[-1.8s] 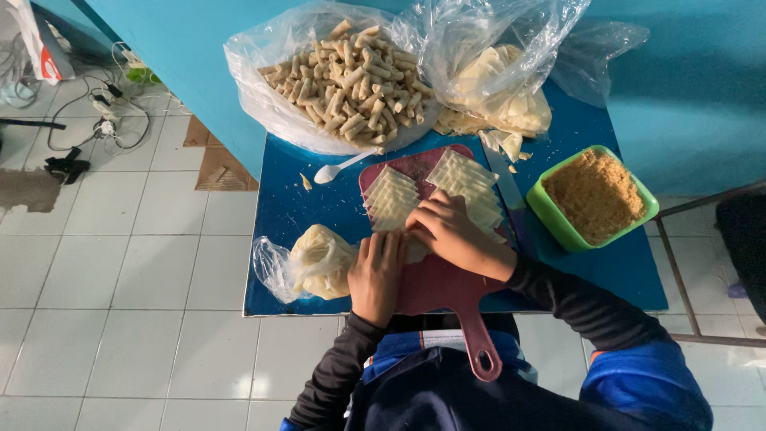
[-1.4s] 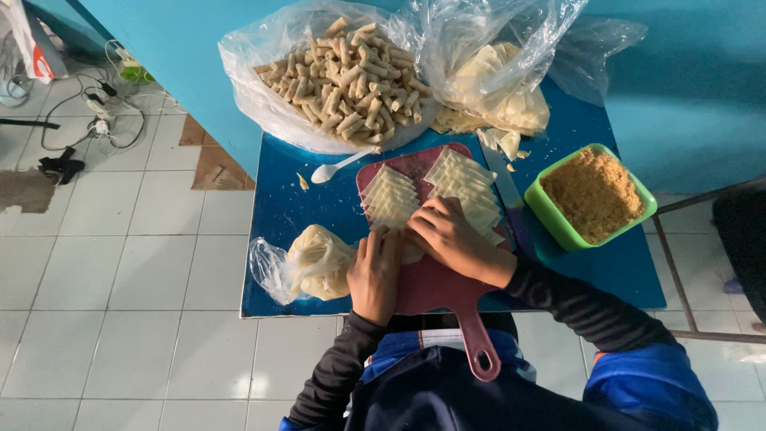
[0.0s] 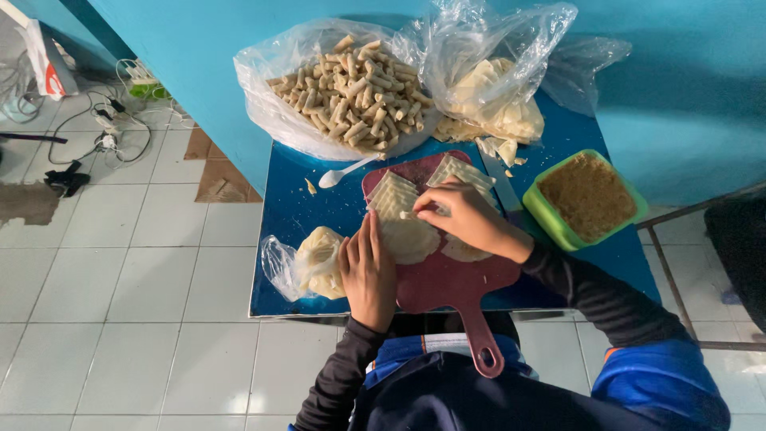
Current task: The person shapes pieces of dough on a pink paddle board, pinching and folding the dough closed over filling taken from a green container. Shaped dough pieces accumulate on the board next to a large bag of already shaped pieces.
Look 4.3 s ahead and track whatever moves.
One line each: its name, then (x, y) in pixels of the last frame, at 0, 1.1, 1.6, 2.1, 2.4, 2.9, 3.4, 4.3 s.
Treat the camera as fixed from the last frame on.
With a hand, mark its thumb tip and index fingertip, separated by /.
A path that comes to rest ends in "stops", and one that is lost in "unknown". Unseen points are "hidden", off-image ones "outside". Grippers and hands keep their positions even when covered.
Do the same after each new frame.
left hand: (383, 251)/(371, 212) (438, 255)/(431, 252) (454, 255)/(446, 243) (453, 261)/(451, 252) (452, 268)/(456, 248) (452, 261)/(445, 255) (443, 274)/(454, 249) (448, 247)/(446, 244)
right hand: (421, 216)/(420, 206) (488, 249)/(495, 237) (475, 250)/(481, 242) (472, 255)/(471, 242) (472, 255)/(471, 243) (475, 271)/(460, 257) (472, 269)/(459, 258) (465, 253)/(460, 244)

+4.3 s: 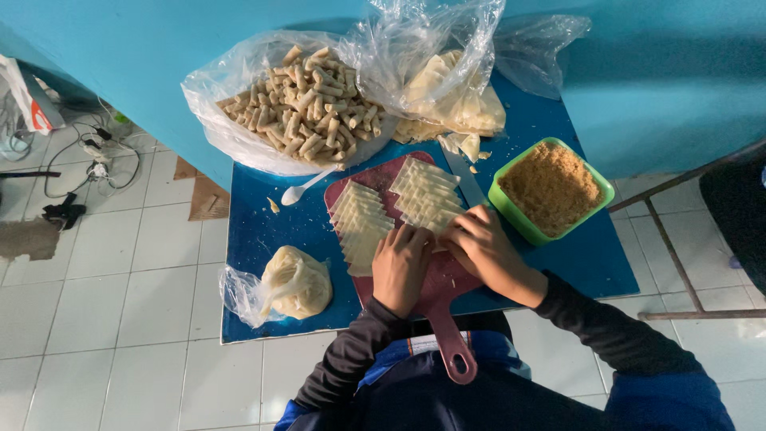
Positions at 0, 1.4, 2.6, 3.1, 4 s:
dough wrapper with filling: (439, 244) (439, 238) (431, 237) (437, 232) (454, 121)
left hand: (430, 245)/(428, 242) (427, 254)/(433, 237) (418, 254)/(421, 228) (428, 259)/(430, 233) (428, 266)/(433, 244)
right hand: (449, 249)/(443, 240) (453, 244)/(448, 232) (451, 241)/(434, 225) (454, 230)/(437, 213) (438, 129)/(441, 122)

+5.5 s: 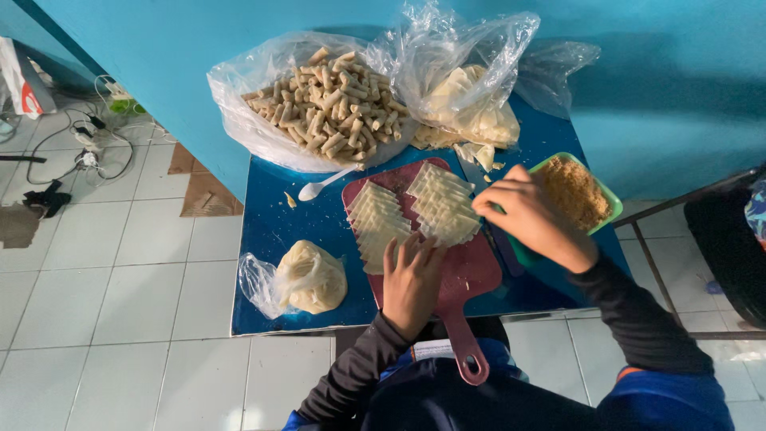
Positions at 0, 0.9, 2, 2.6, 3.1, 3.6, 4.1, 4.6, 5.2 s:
left hand: (436, 268)/(443, 244) (430, 264)/(444, 235) (364, 282)/(362, 255) (383, 272)/(372, 260) (389, 274)/(369, 259) (397, 270)/(371, 261) (394, 272)/(369, 259) (391, 272)/(368, 261) (382, 272)/(369, 261)
right hand: (479, 211)/(481, 209) (455, 226)/(452, 222) (558, 205)/(557, 204) (396, 262)/(391, 255) (404, 256)/(397, 251) (402, 258)/(403, 252) (462, 229)/(453, 222) (468, 239)/(459, 230) (455, 233)/(455, 228)

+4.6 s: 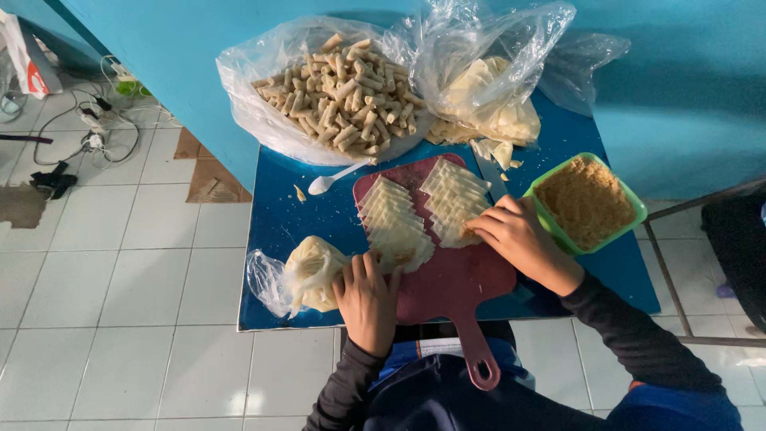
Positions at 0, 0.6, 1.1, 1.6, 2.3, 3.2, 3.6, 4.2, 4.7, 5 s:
left hand: (399, 267)/(376, 255) (389, 267)/(377, 255) (406, 265)/(378, 247) (390, 264)/(374, 249) (400, 257)/(394, 246) (406, 262)/(396, 245) (401, 282)/(405, 263) (403, 257)/(391, 251) stops
right hand: (478, 237)/(470, 226) (466, 230)/(466, 225) (415, 254)/(411, 247) (418, 252)/(405, 245) (433, 247)/(436, 238) (417, 256)/(413, 244) (427, 264)/(413, 255) (410, 252)/(406, 241) (421, 257)/(412, 246) (417, 259)/(410, 247)

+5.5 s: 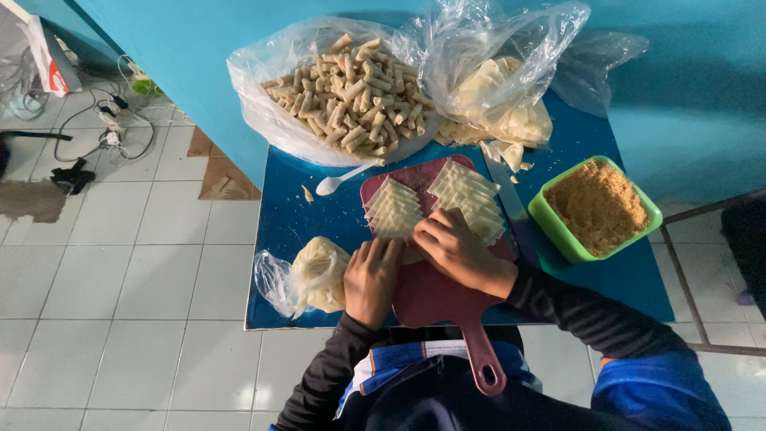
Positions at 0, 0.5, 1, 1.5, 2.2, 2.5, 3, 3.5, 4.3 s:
dough wrapper with filling: (409, 250) (410, 248) (410, 248) (409, 244) (436, 221) hidden hidden hidden hidden
left hand: (397, 257)/(399, 241) (397, 261)/(397, 239) (398, 262)/(398, 233) (395, 260)/(397, 228) (401, 262)/(391, 227) (430, 254)/(427, 227) (443, 243)/(439, 230) (443, 243)/(439, 229) (442, 241)/(435, 237)
right hand: (423, 251)/(415, 239) (420, 250)/(415, 239) (424, 251)/(414, 238) (429, 251)/(411, 227) (437, 230)/(430, 222) (449, 154)/(452, 129) (503, 232)/(491, 216) (486, 229)/(492, 218) (481, 232)/(486, 223)

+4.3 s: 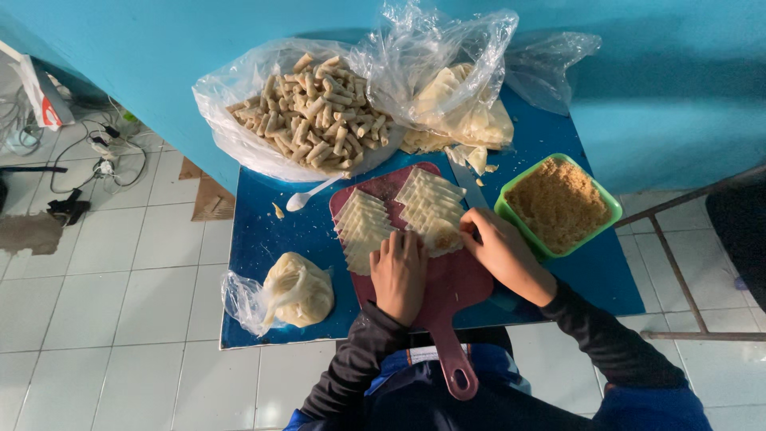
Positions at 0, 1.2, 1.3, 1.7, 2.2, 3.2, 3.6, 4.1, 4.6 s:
left hand: (424, 247)/(417, 243) (428, 252)/(417, 252) (428, 253)/(416, 254) (439, 252)/(432, 249) (442, 259)/(435, 251) (436, 246)/(429, 243) (437, 245)/(435, 238) (437, 252)/(436, 242) (436, 241)/(435, 233)
right hand: (462, 235)/(466, 225) (462, 242)/(465, 234) (461, 244)/(464, 235) (458, 247)/(461, 238) (457, 253)/(451, 239) (452, 254)/(452, 240) (451, 247)/(451, 236) (454, 252)/(450, 239) (454, 243)/(452, 232)

